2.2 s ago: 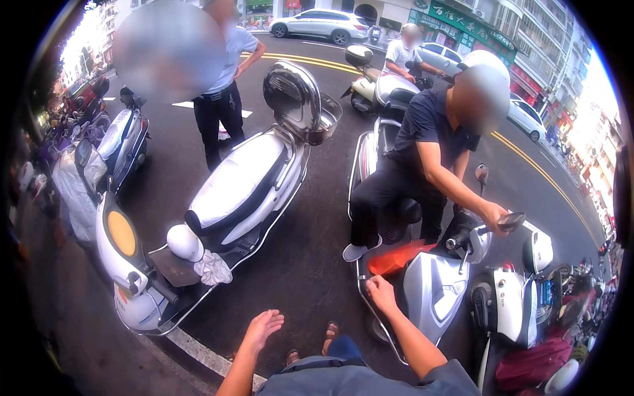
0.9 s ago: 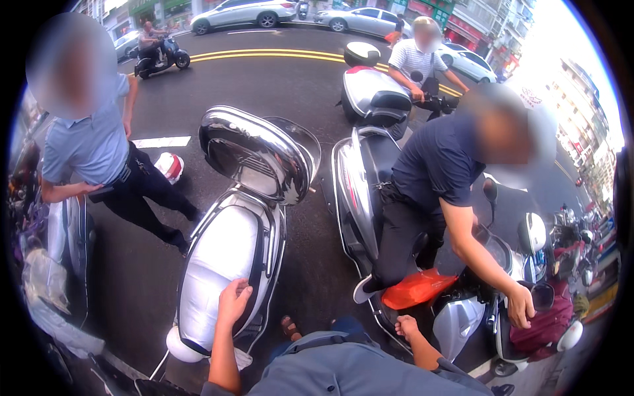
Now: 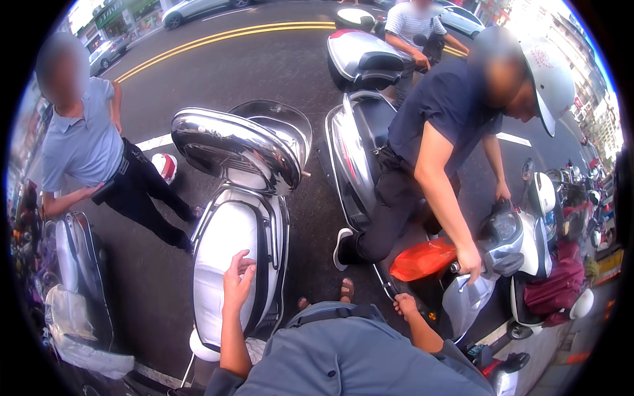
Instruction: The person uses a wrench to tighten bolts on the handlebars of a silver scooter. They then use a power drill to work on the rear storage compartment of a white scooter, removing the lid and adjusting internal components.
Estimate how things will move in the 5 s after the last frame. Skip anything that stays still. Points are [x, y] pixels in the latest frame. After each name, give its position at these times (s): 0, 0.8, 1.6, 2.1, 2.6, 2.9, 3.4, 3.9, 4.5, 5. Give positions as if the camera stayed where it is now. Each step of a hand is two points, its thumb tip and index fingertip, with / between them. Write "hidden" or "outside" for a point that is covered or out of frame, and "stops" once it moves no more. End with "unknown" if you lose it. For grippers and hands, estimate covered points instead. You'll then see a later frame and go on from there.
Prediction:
silver scooter: [446, 257] [433, 252] [413, 200] [402, 172] [389, 161] [384, 145] [362, 121] [354, 102] [330, 87] [318, 67]
left hand: [253, 266]/[247, 252] [258, 292]/[252, 275] [293, 265]/[288, 254] [296, 237]/[291, 234] [321, 203]/[316, 200] [339, 189]/[334, 184] [339, 171]/[331, 163] [323, 139]/[316, 136] [305, 140]/[302, 142] [303, 150]/[296, 154]
right hand: [396, 296]/[394, 299] [446, 271]/[440, 271] [454, 186]/[447, 193] [429, 149]/[428, 158] [414, 149]/[415, 159] [403, 131]/[405, 141] [370, 102]/[373, 112] [365, 81]/[365, 88] [335, 69]/[336, 75] [363, 131]/[364, 134]

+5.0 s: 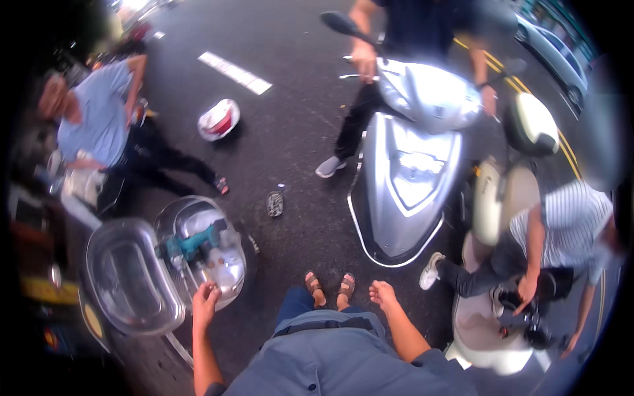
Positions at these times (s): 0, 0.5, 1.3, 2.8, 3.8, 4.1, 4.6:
flat slotted metal bracket: hidden hidden [232, 287] hidden [242, 306] [279, 300] [252, 333]
left hand: [217, 291]/[216, 285] [208, 264]/[210, 265] [226, 299]/[226, 299] [266, 323]/[266, 322] [244, 292]/[244, 296] [275, 288]/[276, 291] [251, 323]/[255, 323]
right hand: [372, 280]/[371, 283] [364, 225]/[365, 229] [210, 237]/[204, 235] [254, 255]/[252, 255] [233, 272]/[232, 277] [246, 263]/[245, 270] [236, 254]/[237, 259]

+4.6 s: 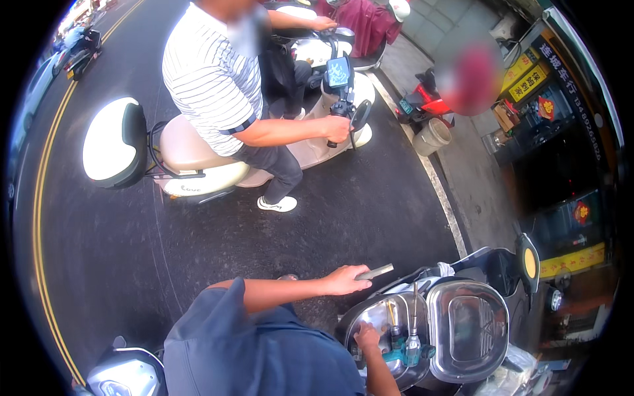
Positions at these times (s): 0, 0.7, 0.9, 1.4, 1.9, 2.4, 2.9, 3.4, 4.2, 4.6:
flat slotted metal bracket: [374, 272] [377, 257] [366, 250] [367, 260] [380, 272] [372, 265] [373, 260] [377, 270] [373, 252] [331, 155]
left hand: [371, 284]/[368, 279] [372, 269]/[371, 266] [362, 261]/[361, 259] [361, 272]/[360, 269] [375, 281]/[372, 279] [365, 275]/[364, 273] [366, 269]/[366, 268] [371, 278]/[370, 277] [370, 262]/[366, 261] [337, 160]/[335, 162]
right hand: [358, 331]/[360, 326] [371, 322]/[374, 323] [374, 319]/[374, 321] [382, 358]/[381, 358] [360, 366]/[362, 369] [360, 368]/[361, 368] [360, 364]/[364, 364] stops

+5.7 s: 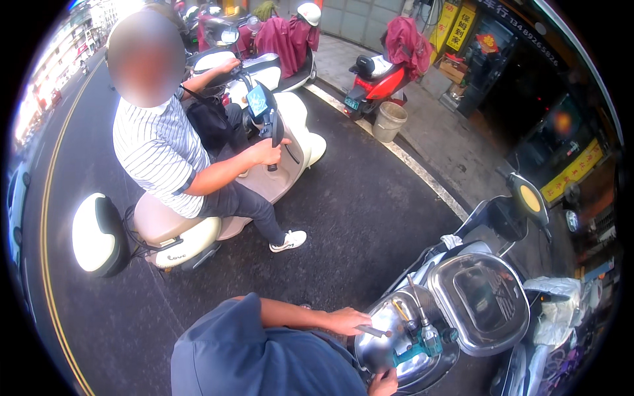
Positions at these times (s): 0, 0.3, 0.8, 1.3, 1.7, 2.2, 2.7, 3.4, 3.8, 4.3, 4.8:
flat slotted metal bracket: [371, 331] [371, 328] [283, 217] [277, 179] [320, 267] [318, 270] [397, 304] [384, 314] [401, 340] [408, 351] [421, 357]
left hand: [361, 333]/[369, 327] [361, 330]/[369, 326] [289, 230]/[280, 221] [288, 191]/[276, 170] [317, 277]/[318, 265] [323, 277]/[320, 274] [396, 317]/[400, 309] [389, 324]/[388, 320] [411, 339]/[414, 338] [418, 346]/[423, 346] [411, 371]/[416, 360]
right hand: [381, 368]/[386, 369] [380, 368]/[385, 368] [374, 365]/[378, 362] [386, 368]/[390, 368] [384, 365]/[390, 366] [381, 372]/[385, 372] [381, 370]/[383, 364] [389, 372]/[390, 368] [393, 370]/[395, 367] [407, 367]/[400, 365] [411, 372]/[407, 367]

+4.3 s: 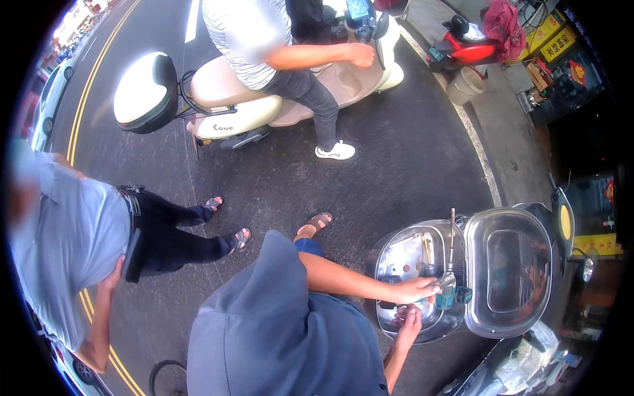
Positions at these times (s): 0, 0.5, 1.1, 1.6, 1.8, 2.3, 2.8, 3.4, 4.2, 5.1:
flat slotted metal bracket: [424, 290] [432, 304] [420, 302] [417, 302] [425, 306] [421, 303] [424, 303] [431, 306] stops
left hand: [437, 288]/[438, 293] [419, 313]/[426, 304] [395, 275]/[403, 266] [403, 269]/[406, 265] [406, 266]/[409, 265] [397, 270]/[401, 265] [392, 267]/[393, 262] [385, 269]/[390, 261] [397, 254]/[401, 249] [399, 263]/[399, 256]
right hand: [413, 309]/[407, 305] [416, 315]/[413, 310] [416, 316]/[414, 319] [413, 316]/[417, 316] [418, 318]/[422, 317] [414, 318]/[418, 316] [414, 317]/[418, 316] [421, 320]/[422, 318] stops

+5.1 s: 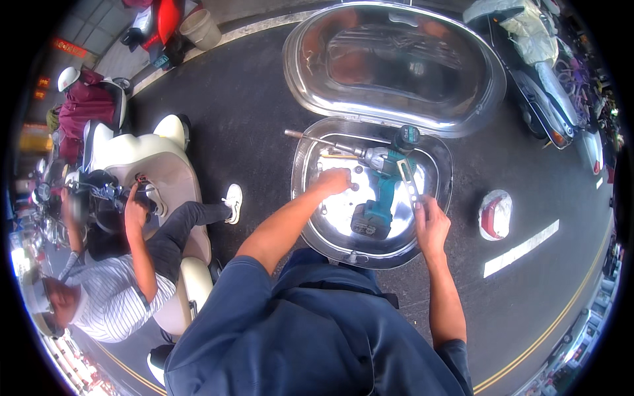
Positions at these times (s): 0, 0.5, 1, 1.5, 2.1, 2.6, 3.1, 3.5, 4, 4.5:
teal impact wrench with long socket: [384, 170] [390, 172] [382, 205] [347, 234] [344, 229] [347, 226] [344, 211] [319, 218] [323, 218] [322, 214]
flat slotted metal bracket: [408, 182] [434, 185] [441, 191] [422, 187] [354, 194] [345, 189] [337, 184] [353, 160] [366, 203] hidden
left hand: [353, 185]/[346, 181] [391, 185]/[391, 177] [369, 218]/[375, 193] [332, 233]/[345, 220] [352, 251]/[348, 215] [360, 248]/[367, 232] [371, 239]/[351, 195] [334, 214]/[338, 202] [332, 222]/[334, 211] [352, 206]/[349, 193]
right hand: [420, 202]/[423, 198] [430, 204]/[434, 198] [427, 203]/[430, 195] [420, 204]/[424, 194] [350, 248]/[362, 208] [364, 245]/[358, 223] [338, 193]/[342, 177] [370, 178]/[371, 158] [346, 155]/[340, 146] [355, 159]/[355, 154]

